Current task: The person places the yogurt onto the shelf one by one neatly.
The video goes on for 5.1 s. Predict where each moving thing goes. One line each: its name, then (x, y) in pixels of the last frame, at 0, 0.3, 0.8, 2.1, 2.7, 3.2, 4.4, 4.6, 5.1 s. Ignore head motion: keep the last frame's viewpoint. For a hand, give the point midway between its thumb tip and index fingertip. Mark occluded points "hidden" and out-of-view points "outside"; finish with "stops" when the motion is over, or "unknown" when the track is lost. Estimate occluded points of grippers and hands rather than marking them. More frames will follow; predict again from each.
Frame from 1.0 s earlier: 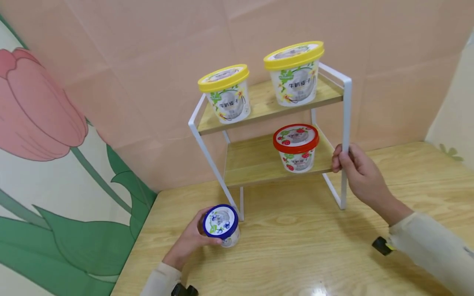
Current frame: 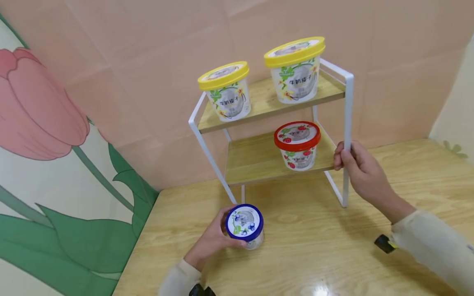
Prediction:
yogurt cup with blue lid: (245, 227) (257, 225) (258, 223) (258, 222) (253, 223) (246, 223) (240, 210) (240, 209) (241, 200)
left hand: (250, 223) (262, 221) (262, 218) (262, 218) (259, 220) (251, 217) (244, 204) (244, 202) (244, 193)

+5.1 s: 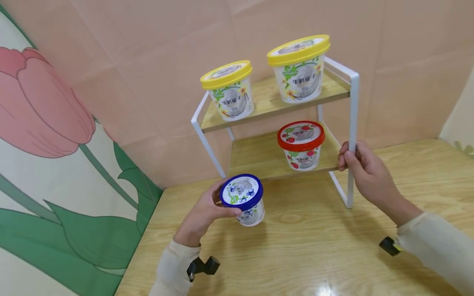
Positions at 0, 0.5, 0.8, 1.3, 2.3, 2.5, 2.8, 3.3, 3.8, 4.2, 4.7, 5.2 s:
yogurt cup with blue lid: (244, 200) (240, 194) (238, 192) (238, 179) (253, 165) (253, 163) (253, 159) (253, 155) stops
left hand: (246, 193) (243, 188) (242, 185) (242, 175) (253, 159) (254, 155) (255, 152) (254, 148) (254, 147) (252, 147) (252, 174) unknown

